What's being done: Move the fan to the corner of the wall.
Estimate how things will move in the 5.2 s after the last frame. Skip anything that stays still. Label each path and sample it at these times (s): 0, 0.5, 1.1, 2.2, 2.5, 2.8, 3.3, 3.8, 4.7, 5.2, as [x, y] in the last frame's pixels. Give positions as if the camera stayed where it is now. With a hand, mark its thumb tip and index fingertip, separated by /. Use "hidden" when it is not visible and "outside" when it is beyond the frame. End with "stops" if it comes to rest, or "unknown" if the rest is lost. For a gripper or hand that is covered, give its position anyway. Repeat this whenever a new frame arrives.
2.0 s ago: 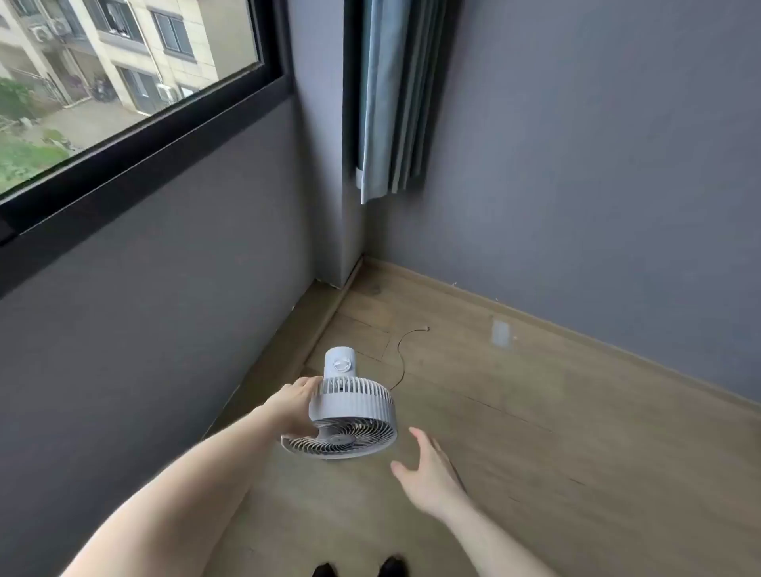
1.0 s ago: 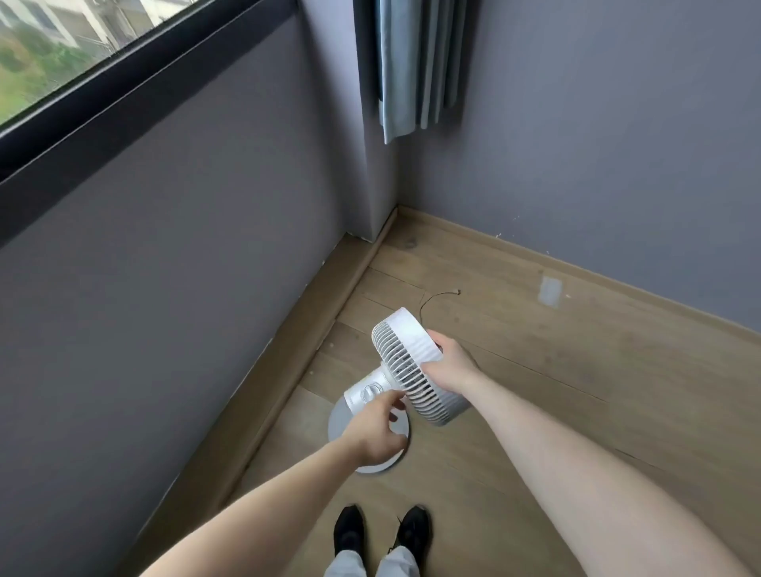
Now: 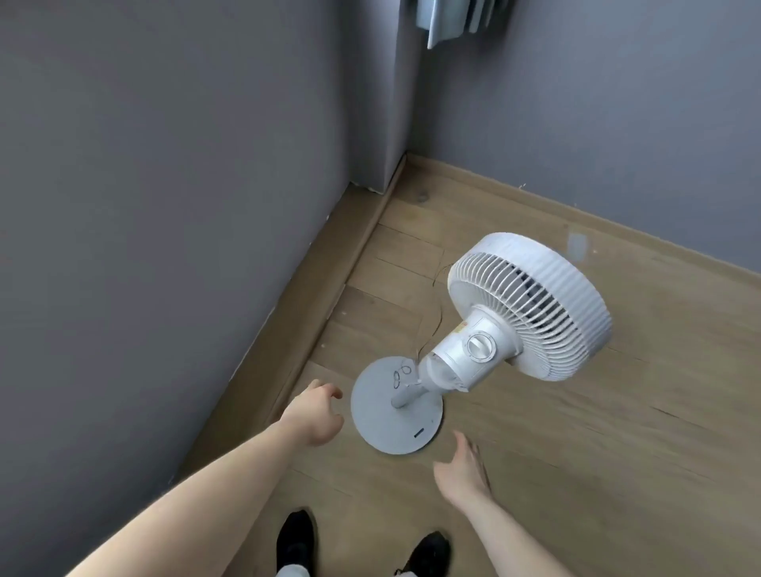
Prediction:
white pedestal fan: [458, 357] [458, 357] [456, 378] [466, 325] [530, 287] [690, 226] outside outside outside outside
white fan power cord: [436, 324] [436, 324] [436, 324] [430, 337] [494, 279] outside hidden hidden hidden hidden
left hand: [337, 416]/[341, 393] [350, 407]/[344, 390] [370, 389]/[351, 388] [381, 370]/[365, 379] [411, 353]/[385, 363] [497, 339]/[452, 351] outside/[693, 400] outside outside outside
right hand: [441, 465]/[454, 430] [413, 439]/[428, 421] [422, 406]/[438, 420] [447, 396]/[447, 415] [508, 391]/[502, 421] [659, 410]/[641, 452] outside outside outside outside

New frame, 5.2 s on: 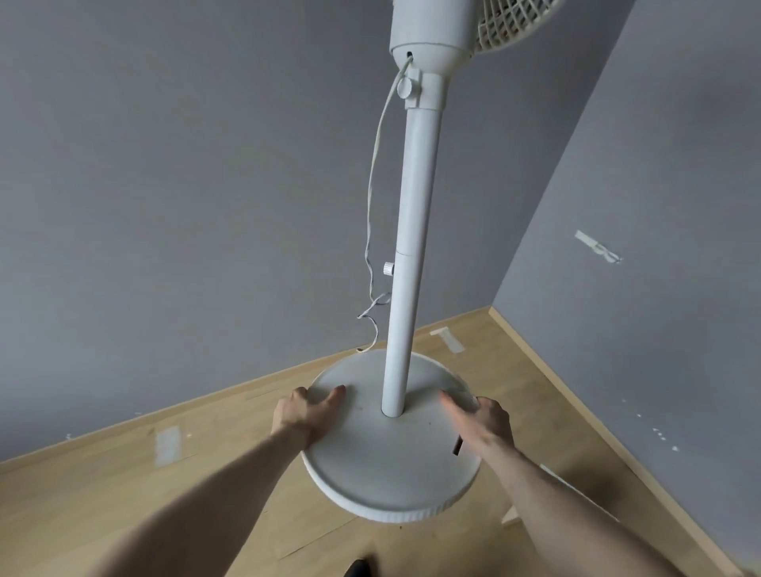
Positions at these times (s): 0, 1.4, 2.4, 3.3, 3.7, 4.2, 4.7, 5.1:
white pedestal fan: [408, 256] [620, 90] [604, 117] [527, 257] [517, 291] [515, 311] stops
white fan power cord: [371, 292] [453, 222] [461, 248] [444, 317] [443, 321] [429, 348] [435, 357] [465, 365]
left hand: [342, 384]/[317, 404] [483, 262]/[466, 286] [505, 268]/[501, 285] [481, 325]/[474, 339] [471, 343]/[466, 355] [472, 356]/[465, 368] [478, 361]/[470, 374] [480, 361]/[468, 368]
right hand: [441, 391]/[459, 413] [537, 252]/[545, 268] [540, 246]/[547, 253] [506, 309]/[508, 313] [497, 329]/[500, 331] [496, 342]/[499, 345] stops

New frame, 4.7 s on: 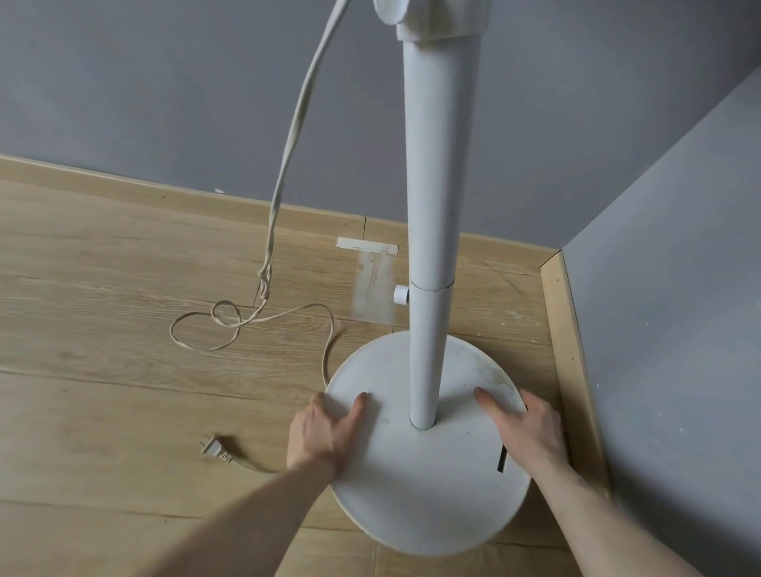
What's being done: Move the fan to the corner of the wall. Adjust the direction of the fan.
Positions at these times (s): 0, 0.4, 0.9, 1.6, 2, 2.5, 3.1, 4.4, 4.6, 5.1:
white fan power cord: [256, 303] [354, 403] [354, 403] [354, 403] [354, 403] [354, 403] [354, 403] [354, 403] [414, 428] [465, 447]
left hand: [365, 391]/[332, 409] [375, 393]/[337, 389] [358, 390]/[324, 344] [410, 417]/[381, 351] [410, 425]/[385, 356] [387, 457]/[399, 406] unknown
right hand: [478, 389]/[491, 399] [484, 381]/[493, 391] [484, 382]/[493, 392] [473, 415]/[485, 381] [448, 442]/[491, 380] [519, 375]/[542, 371] outside outside outside unknown

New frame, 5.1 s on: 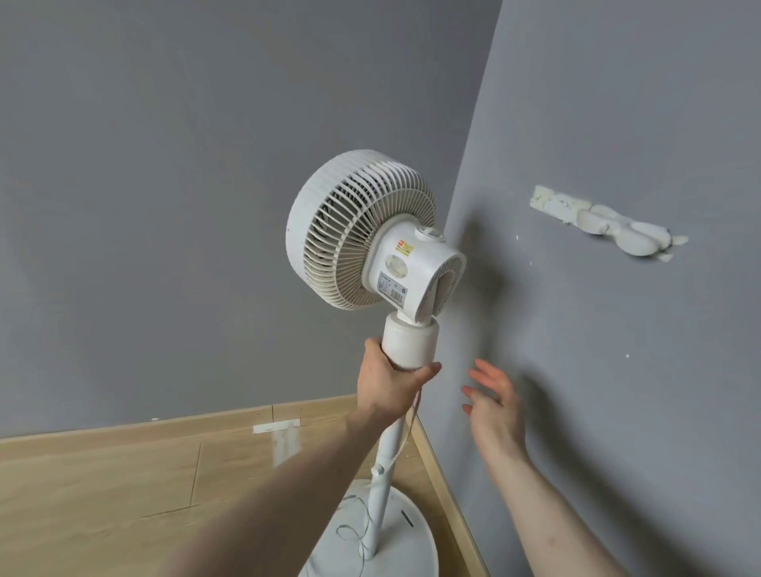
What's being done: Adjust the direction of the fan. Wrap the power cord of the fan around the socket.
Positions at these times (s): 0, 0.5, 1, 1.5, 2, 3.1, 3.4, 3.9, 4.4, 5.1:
white pedestal fan: [408, 343] [397, 355] [385, 336] [376, 326] [365, 322] [347, 259] stops
white fan power cord: [357, 523] [350, 539] [368, 503] [367, 490] [367, 474] [512, 451] [554, 415] [588, 306] [675, 307] [656, 300]
left hand: [439, 366]/[396, 347] [418, 393]/[412, 347] [425, 355]/[388, 315] [412, 337]/[365, 307] [388, 331]/[366, 306] [369, 394]/[378, 359] [402, 380]/[428, 356] [510, 301]/[525, 269] [493, 241]/[483, 214] [549, 236]/[561, 213]
right hand: [478, 396]/[474, 362] [421, 336]/[423, 310] [439, 375]/[433, 340] [420, 410]/[404, 381] [393, 397]/[412, 367] [490, 398]/[487, 387] [519, 333]/[525, 310] [672, 259]/[644, 230] [712, 196]/[702, 205] [736, 180]/[716, 189]

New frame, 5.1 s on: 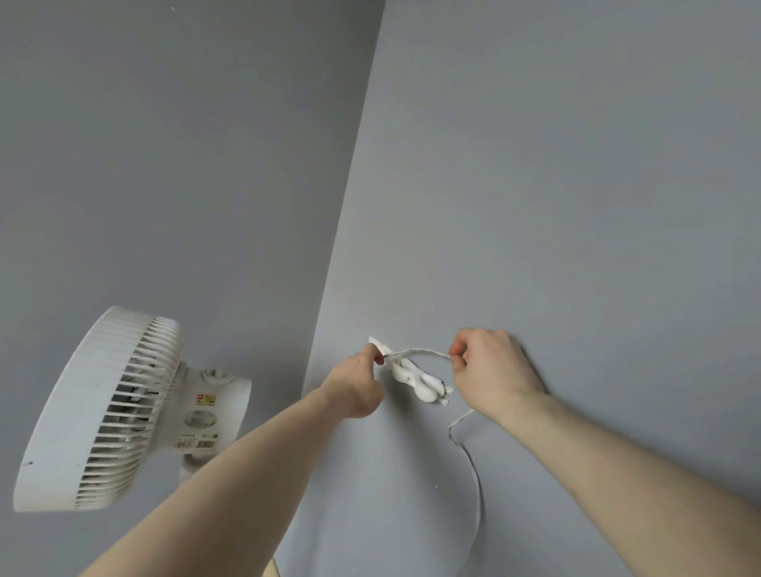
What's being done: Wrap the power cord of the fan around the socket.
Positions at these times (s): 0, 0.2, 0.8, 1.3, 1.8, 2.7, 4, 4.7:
white fan power cord: [454, 428] [453, 435] [450, 486] [393, 478] [360, 450] [369, 420] [366, 379] [329, 362]
left hand: [367, 384]/[378, 362] [373, 392]/[386, 370] [373, 392]/[387, 371] [368, 394]/[386, 369] [346, 408]/[361, 431] [364, 418]/[381, 429] [369, 331]/[391, 324] [334, 322]/[330, 337]
right hand: [460, 352]/[453, 356] [459, 362]/[453, 366] [468, 429]/[448, 413] [432, 459]/[422, 422] [397, 435]/[392, 395] [386, 442]/[391, 390] [422, 413]/[405, 376] [428, 418]/[410, 381]

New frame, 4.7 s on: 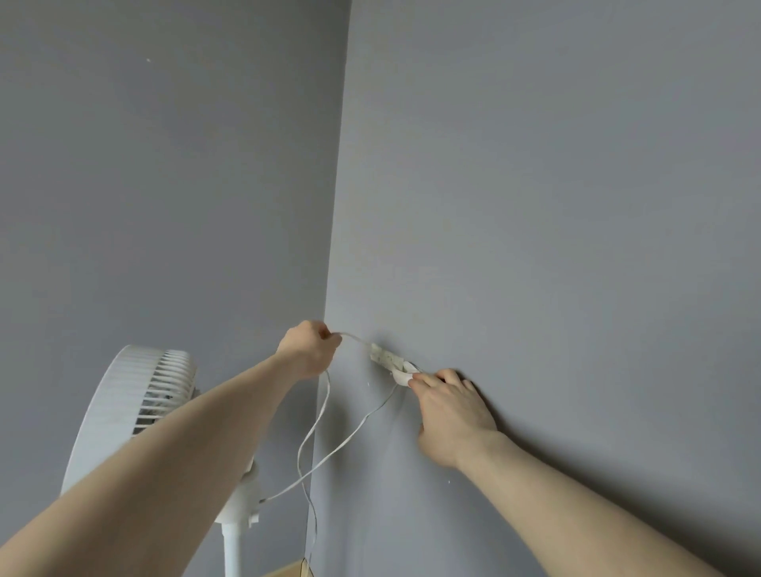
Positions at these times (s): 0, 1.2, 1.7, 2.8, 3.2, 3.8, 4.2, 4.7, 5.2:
white fan power cord: [333, 375] [414, 235] [427, 279] [495, 205] [521, 455] [469, 371] [464, 426] [434, 435] [392, 415]
left hand: [334, 337]/[331, 351] [384, 141]/[391, 133] [426, 301]/[379, 326] [331, 178]/[321, 229] [378, 559]/outside [368, 456]/[375, 425] [410, 398]/[420, 351] [424, 388]/[432, 371] [355, 414]/[362, 424]
right hand: [431, 419]/[411, 385] [421, 381]/[420, 345] [471, 323]/[453, 284] [483, 312]/[458, 321] [485, 356]/[472, 331] [496, 404]/[468, 378] [481, 457]/[456, 427] [431, 481]/[423, 444] [398, 440]/[382, 413]

